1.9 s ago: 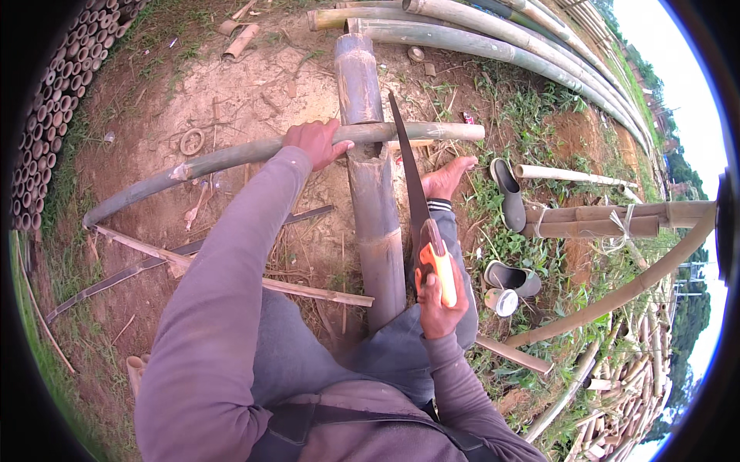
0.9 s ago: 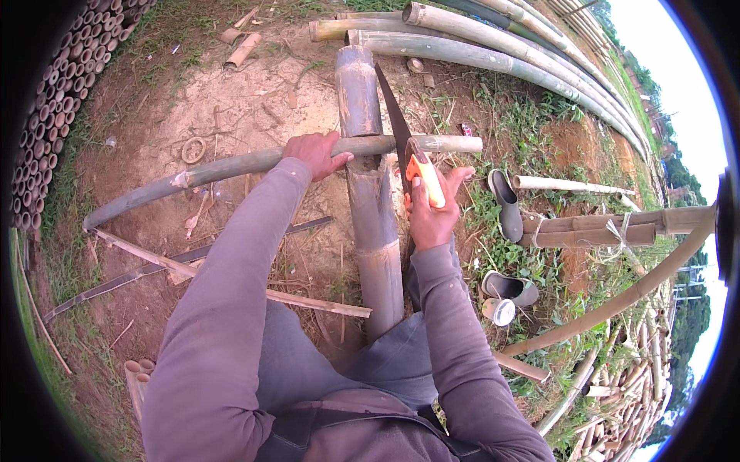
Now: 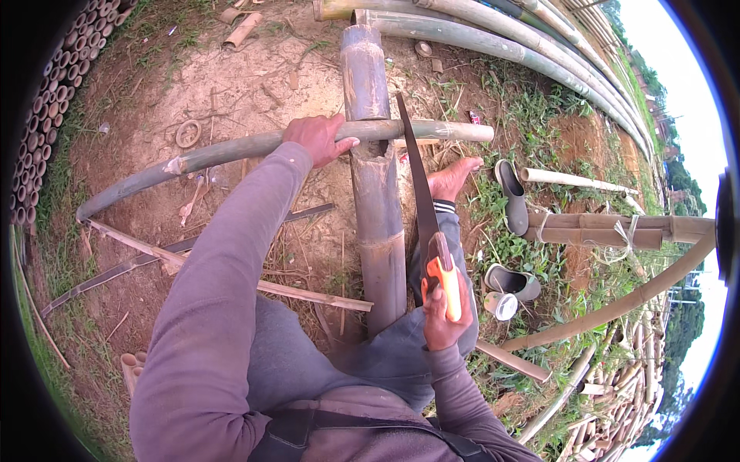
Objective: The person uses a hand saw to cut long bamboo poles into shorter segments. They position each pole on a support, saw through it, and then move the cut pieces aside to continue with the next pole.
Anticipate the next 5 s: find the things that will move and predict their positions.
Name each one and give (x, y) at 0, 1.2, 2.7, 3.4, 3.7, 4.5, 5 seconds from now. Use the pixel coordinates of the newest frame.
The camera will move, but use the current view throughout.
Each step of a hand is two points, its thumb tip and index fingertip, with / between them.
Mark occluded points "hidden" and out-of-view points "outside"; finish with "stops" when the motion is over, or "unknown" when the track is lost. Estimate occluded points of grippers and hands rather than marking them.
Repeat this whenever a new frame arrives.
hand saw with orange handle: (427, 219) (421, 177) (428, 243) (418, 162) (422, 218) (420, 184) (423, 224)
right hand: (434, 274)/(450, 253) (433, 227)/(446, 210) (434, 314)/(453, 291) (428, 218)/(442, 200) (430, 283)/(445, 262) (430, 233)/(444, 216) (430, 288)/(450, 265)

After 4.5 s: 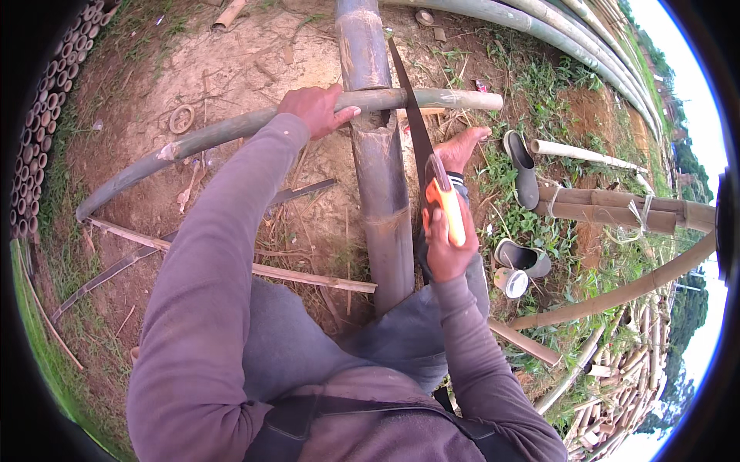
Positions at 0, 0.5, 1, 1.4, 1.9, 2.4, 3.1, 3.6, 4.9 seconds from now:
hand saw with orange handle: (425, 156) (429, 198) (433, 222) (420, 149) (414, 108) (409, 89) (421, 166) (417, 130) (430, 211)
right hand: (437, 207)/(452, 189) (439, 267)/(459, 242) (439, 284)/(456, 261) (432, 213)/(447, 191) (426, 162)/(442, 143) (424, 138)/(440, 124) (433, 227)/(450, 207) (425, 185)/(443, 166) (438, 275)/(458, 250)

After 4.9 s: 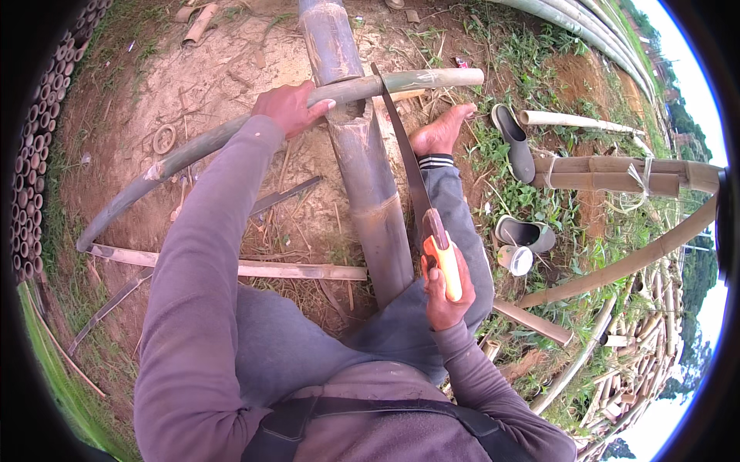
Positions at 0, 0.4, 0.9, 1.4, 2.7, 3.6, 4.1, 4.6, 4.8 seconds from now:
hand saw with orange handle: (420, 196) (408, 162) (406, 161) (408, 171) (472, 153) stops
thin grey-green bamboo pole: (215, 139) (216, 139) (219, 138) (220, 137) (228, 132) (259, 64) (319, 283) outside outside
short bamboo offcut: hidden hidden hidden hidden (402, 132) outside hidden hidden hidden
left hand: (330, 103)/(304, 98) (330, 103)/(305, 96) (330, 103)/(305, 95) (330, 103)/(304, 94) (323, 105)/(298, 96) (217, 91)/(215, 53) unknown
right hand: (433, 262)/(451, 234) (424, 231)/(442, 206) (422, 225)/(437, 203) (419, 228)/(436, 204) (391, 158)/(411, 163) outside/(602, 445) (398, 425)/(485, 389) outside (470, 440)/(510, 430)

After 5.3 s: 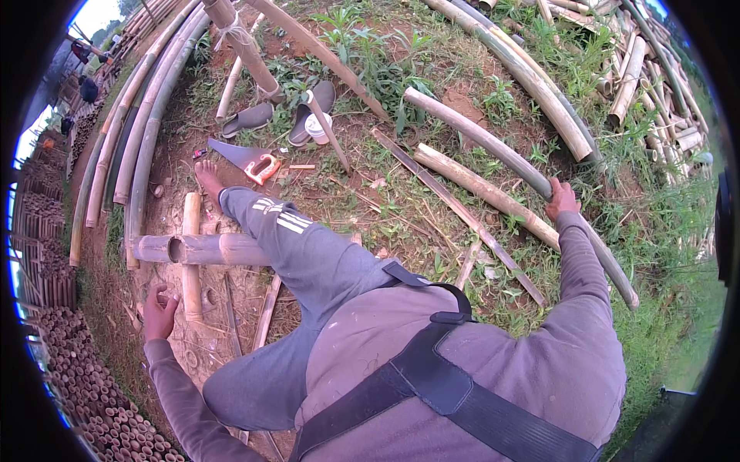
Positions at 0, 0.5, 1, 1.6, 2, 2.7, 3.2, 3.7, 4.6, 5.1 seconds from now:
thin grey-green bamboo pole: (538, 182) (486, 163) stops
thick green bamboo pole: (160, 106) (160, 106) (160, 106) (160, 106) (160, 106) (160, 106) (150, 147) (149, 145) (164, 118) (179, 109)
left hand: (175, 298)/(164, 287) (196, 335)/(191, 332) (250, 365)/(244, 363) (272, 377)/(271, 377) (261, 370)/(259, 371) (141, 272)/(151, 278) (128, 239)/(134, 243) (122, 241)/(125, 244) (158, 224)/(134, 213) (171, 228)/(150, 216)
right hand: (550, 205)/(552, 181) (404, 208)/(398, 200) (276, 171)/(274, 163) (282, 170)/(282, 163) (275, 165)/(275, 158) (200, 251)/(189, 223) (206, 265)/(187, 233) (204, 265)/(187, 235) (257, 272)/(236, 244) (254, 265)/(238, 237)

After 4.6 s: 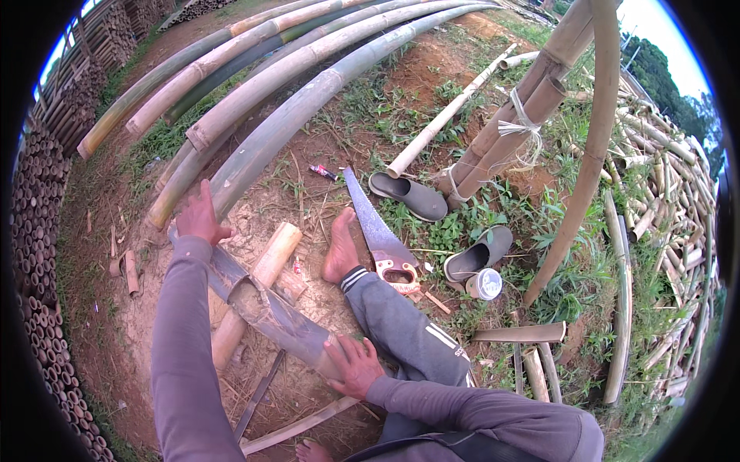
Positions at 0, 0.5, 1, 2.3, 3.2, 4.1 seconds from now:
thick green bamboo pole: (318, 92) (389, 156) (361, 417) outside (177, 446) outside
long dark-backed bamboo strip: (257, 396) (257, 396) (257, 396) (257, 396) (257, 396) outside
pale split bamboo slat: (295, 429) (295, 429) (295, 429) (295, 429) (271, 421) (302, 456)
left hand: (227, 229)/(203, 185) (282, 315)/(244, 255) outside/(225, 437) unknown
right hand: (332, 382)/(327, 343) (333, 373)/(334, 335) (430, 172)/(414, 186) (328, 229)/(302, 230) (350, 400)/(335, 383) (289, 370)/(272, 357)

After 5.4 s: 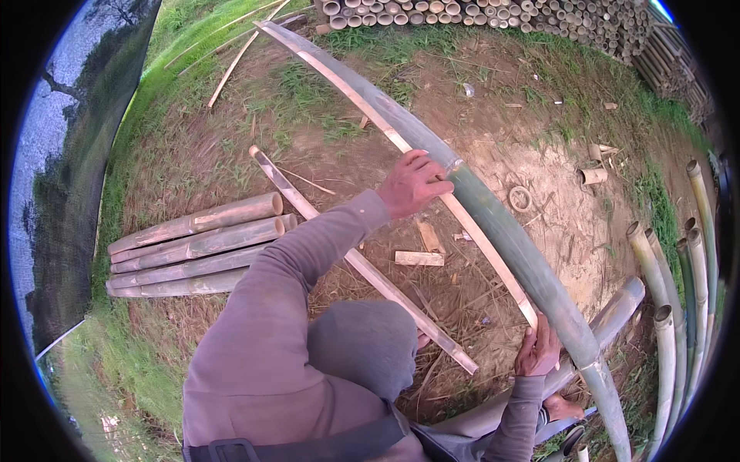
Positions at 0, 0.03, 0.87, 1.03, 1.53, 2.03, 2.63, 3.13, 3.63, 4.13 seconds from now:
hand saw with orange handle: (557, 426) (557, 426) (557, 426) (557, 426) (557, 426) (549, 436) (507, 452) (491, 430) (490, 422) (489, 423)
thick green bamboo pole: (491, 214) (491, 214) (491, 214) (491, 214) (569, 314) (565, 319) (563, 324) (560, 320) stops
long dark-backed bamboo strip: (399, 143) (404, 146) (492, 208) (482, 201) (499, 195) (478, 187) stops
left hand: (434, 191)/(446, 189) (435, 192)/(447, 190) (495, 268)/(538, 246) (497, 261)/(538, 244) (498, 244)/(538, 225) (497, 252)/(536, 233) (505, 257)/(539, 241) stops
right hand: (531, 328)/(545, 311) (532, 328)/(546, 311) (553, 298)/(567, 285) (554, 360)/(579, 351) (465, 451)/(478, 450) (506, 440)/(515, 440) (432, 450)/(439, 452) (417, 429)/(425, 433) stops

